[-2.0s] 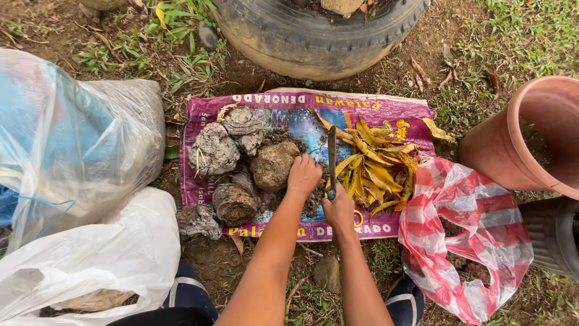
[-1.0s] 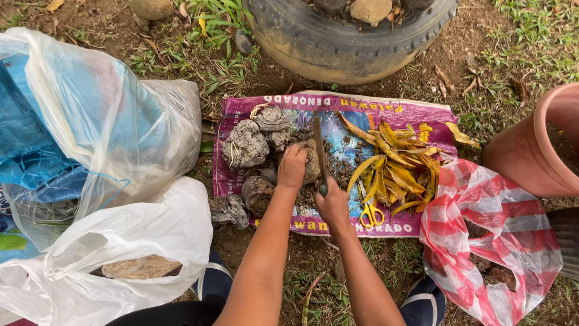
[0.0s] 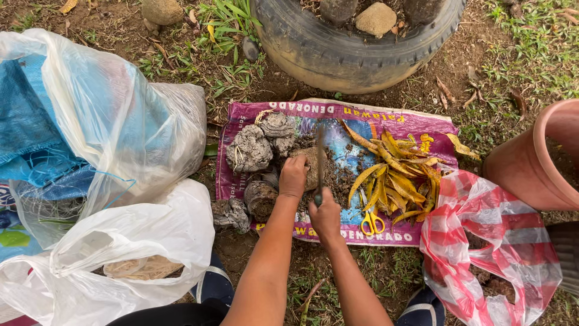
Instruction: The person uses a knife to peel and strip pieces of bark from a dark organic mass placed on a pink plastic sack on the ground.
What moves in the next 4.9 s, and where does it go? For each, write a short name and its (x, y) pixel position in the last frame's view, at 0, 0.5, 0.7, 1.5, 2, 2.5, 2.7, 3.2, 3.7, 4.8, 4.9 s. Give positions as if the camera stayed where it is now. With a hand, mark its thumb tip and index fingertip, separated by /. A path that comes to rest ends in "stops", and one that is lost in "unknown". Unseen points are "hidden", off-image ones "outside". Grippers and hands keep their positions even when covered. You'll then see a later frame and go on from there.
long knife with dark green handle: (320, 163) (311, 166) (321, 152) (308, 174) (308, 169) (312, 169) (313, 168) (314, 172) (319, 165) (312, 171) (315, 166)
dark brown organic clump: (261, 199) (261, 199) (261, 199) (261, 199) (261, 199) (261, 199) (258, 193) (279, 183) (293, 166) stops
left hand: (307, 167)/(305, 161) (300, 162)/(297, 146) (302, 165)/(299, 150) (298, 169)/(300, 163) (280, 161)/(285, 149) (283, 189)/(279, 167) (290, 201)/(275, 167) (286, 191)/(285, 146) (302, 166)/(277, 137) (301, 171)/(282, 138) (302, 170)/(283, 137)
right hand: (312, 202)/(317, 197) (311, 203)/(317, 192) (318, 190)/(323, 185) (307, 209)/(312, 203) (314, 206)/(320, 200) (315, 205)/(322, 200) (316, 204)/(322, 200) (316, 208)/(320, 204) (319, 203)/(324, 192) (308, 207)/(313, 202) (315, 204)/(316, 203)

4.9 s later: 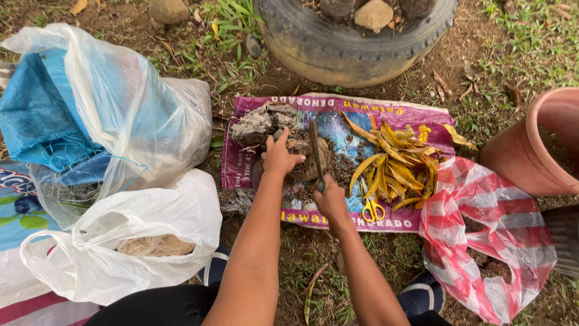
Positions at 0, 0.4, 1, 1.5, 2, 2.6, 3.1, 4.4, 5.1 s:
long knife with dark green handle: (317, 156) (314, 160) (328, 145) (321, 148) (325, 150) (315, 154) (325, 142) (333, 147) (323, 146)
left hand: (304, 159)/(285, 128) (302, 159)/(285, 128) (304, 158)/(282, 129) (301, 147)/(281, 127) (306, 150)/(285, 128) (307, 151)/(287, 128) (301, 153)/(286, 131) stops
right hand: (317, 192)/(318, 191) (314, 193)/(317, 189) (312, 183)/(314, 182) (320, 186)/(325, 179) (320, 186)/(324, 184) (308, 192)/(315, 184) (320, 181)/(323, 174) (319, 186)/(322, 182) (317, 185)/(322, 180)

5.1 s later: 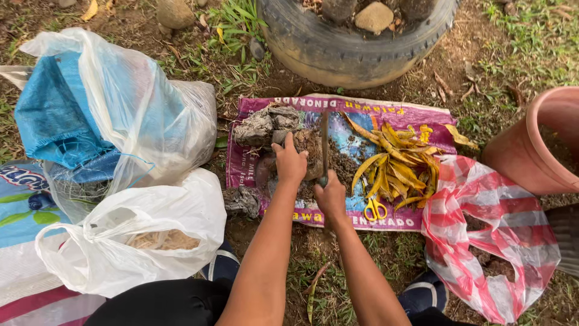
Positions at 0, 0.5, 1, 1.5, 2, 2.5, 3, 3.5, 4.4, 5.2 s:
long knife with dark green handle: (325, 148) (334, 149) (316, 158) (315, 160) (318, 160) (338, 137) (337, 141) (319, 160) (316, 157) (335, 145)
right hand: (319, 186)/(324, 181) (316, 186)/(322, 182) (307, 194)/(312, 188) (308, 194)/(312, 188) (311, 193)/(315, 188) (317, 176)/(321, 172) (316, 177)/(320, 177) (308, 192)/(309, 188) (308, 191)/(311, 185) (313, 179)/(315, 175)

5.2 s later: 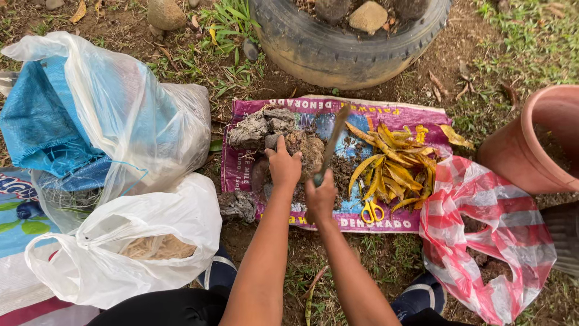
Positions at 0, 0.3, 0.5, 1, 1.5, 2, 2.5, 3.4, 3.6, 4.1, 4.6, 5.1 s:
long knife with dark green handle: (332, 144) (320, 138) (308, 154) (333, 128) (330, 140) (306, 158) (309, 155) (310, 159) (325, 135) (339, 131) (336, 143) (315, 154)
right hand: (310, 179)/(312, 175) (312, 178)/(315, 173) (304, 187)/(308, 182) (323, 160)/(327, 158) (313, 167)/(318, 164) (305, 184)/(308, 181) (307, 179)/(310, 178) (310, 188)/(313, 187) (321, 164)/(322, 162) (325, 168)/(326, 166) (321, 176)/(322, 176) (313, 185)/(314, 183)

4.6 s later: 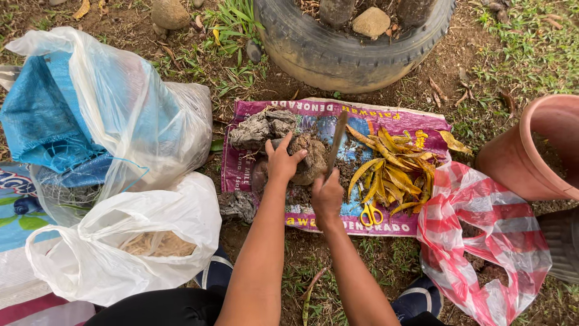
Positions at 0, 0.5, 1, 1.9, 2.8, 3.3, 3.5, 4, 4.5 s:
long knife with dark green handle: (336, 145) (315, 155) (313, 156) (316, 158) (330, 139) (331, 136) (310, 143) (314, 157) (332, 138)
right hand: (321, 178)/(321, 178) (312, 186)/(313, 184) (311, 181)/(313, 179) (317, 184)/(317, 182) (323, 169)/(324, 167) (322, 167)/(324, 163) (316, 172)/(318, 170) (315, 183)/(314, 184) (323, 168)/(322, 167)

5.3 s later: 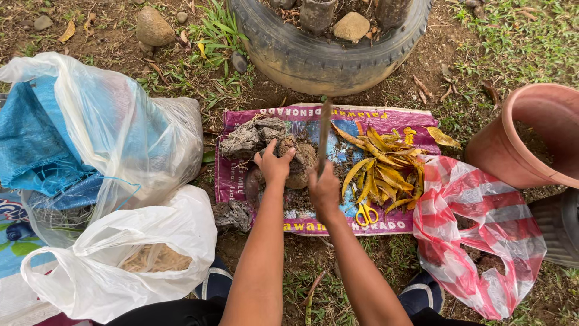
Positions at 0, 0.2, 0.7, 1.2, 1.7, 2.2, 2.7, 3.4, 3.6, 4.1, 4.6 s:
long knife with dark green handle: (324, 139) (306, 161) (315, 147) (324, 147) (301, 163) (305, 156) (307, 159) (303, 165) (312, 151) (326, 146) (306, 167)
right hand: (312, 172)/(315, 171) (310, 184)/(313, 180) (314, 176)/(316, 176) (312, 178)/(312, 177) (306, 186)/(307, 185) (306, 184)/(309, 176) (310, 186)/(310, 184) (305, 193)/(305, 189) (313, 183)/(314, 182) (313, 176)/(313, 175) (305, 196)/(307, 192)

